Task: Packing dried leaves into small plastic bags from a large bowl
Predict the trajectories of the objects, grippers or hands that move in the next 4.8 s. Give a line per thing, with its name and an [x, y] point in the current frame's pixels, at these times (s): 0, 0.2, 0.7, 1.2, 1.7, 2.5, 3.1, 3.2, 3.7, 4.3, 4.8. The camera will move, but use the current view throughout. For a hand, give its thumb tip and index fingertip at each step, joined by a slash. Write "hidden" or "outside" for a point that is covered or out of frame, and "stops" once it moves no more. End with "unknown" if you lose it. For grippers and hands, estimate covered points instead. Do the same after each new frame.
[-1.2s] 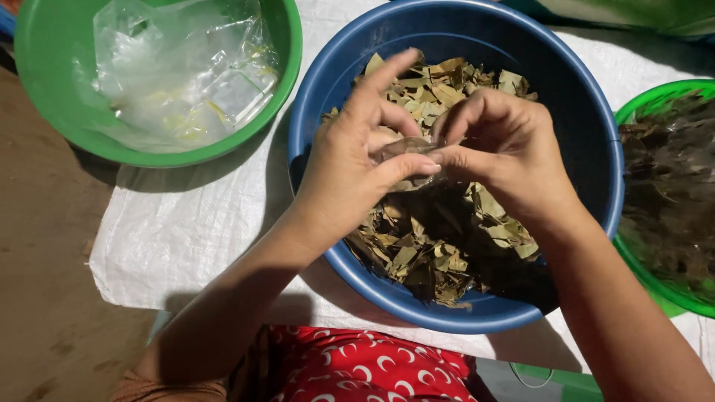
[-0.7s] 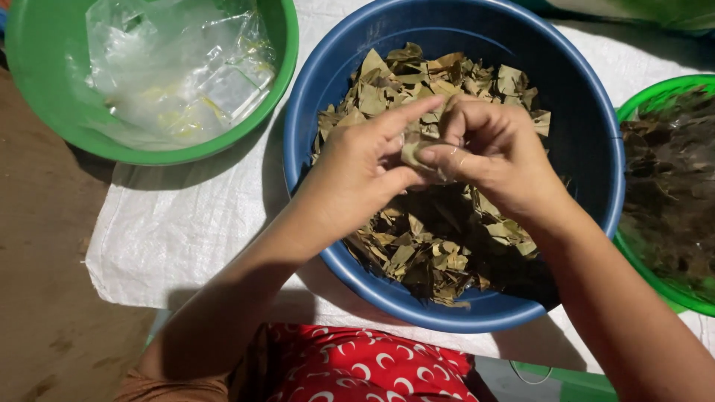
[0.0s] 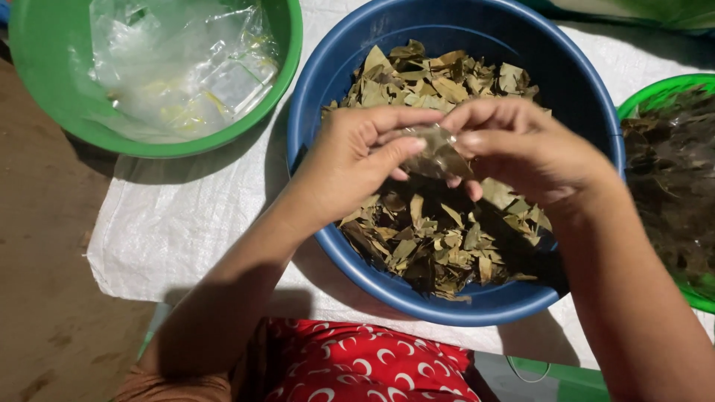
small clear plastic bag of dried leaves: [431, 153] [427, 138] [435, 158] [456, 153] [439, 130] [434, 145] [426, 145] [427, 146] [425, 150] [427, 147] [439, 156]
dried leaf: hidden hidden hidden hidden hidden [480, 124] [508, 106] [496, 115] [452, 147] hidden hidden
left hand: [416, 146]/[435, 116] [411, 137]/[427, 94] [434, 156]/[449, 95] [457, 151]/[498, 77] [436, 136]/[431, 134] [427, 157]/[439, 130] [419, 148]/[429, 134] [421, 148]/[428, 134] [423, 142]/[434, 123] [446, 147]/[403, 35] [445, 169]/[448, 129]
right hand: [464, 143]/[444, 137] [457, 165]/[444, 128] [448, 159]/[450, 149] [464, 148]/[459, 140] [513, 140]/[513, 118] [499, 133]/[503, 114] [508, 98]/[524, 64] [497, 110]/[521, 50] [450, 144]/[470, 141] [446, 170]/[444, 91] [435, 159]/[464, 167]

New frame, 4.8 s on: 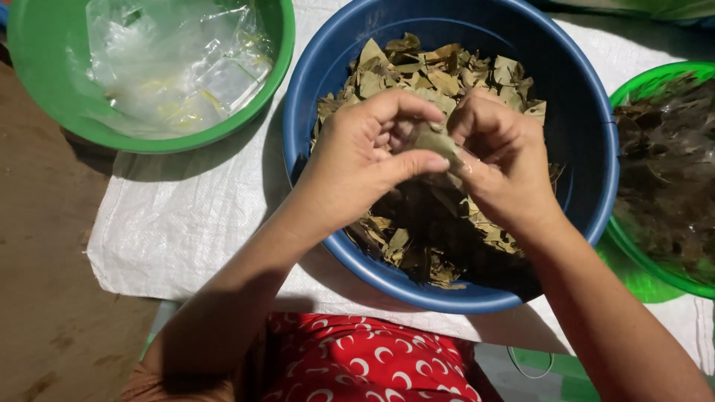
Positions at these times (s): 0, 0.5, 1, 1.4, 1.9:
small clear plastic bag of dried leaves: [433, 147] [433, 159] [418, 161] [408, 147] [417, 160]
left hand: [439, 161]/[441, 120] [433, 171]/[462, 112] [419, 172]/[444, 88] [424, 158]/[416, 56] [428, 170]/[441, 96]
right hand: [430, 151]/[458, 158] [445, 155]/[437, 157] [417, 155]/[433, 155] [434, 166]/[447, 134] [455, 155]/[455, 157]

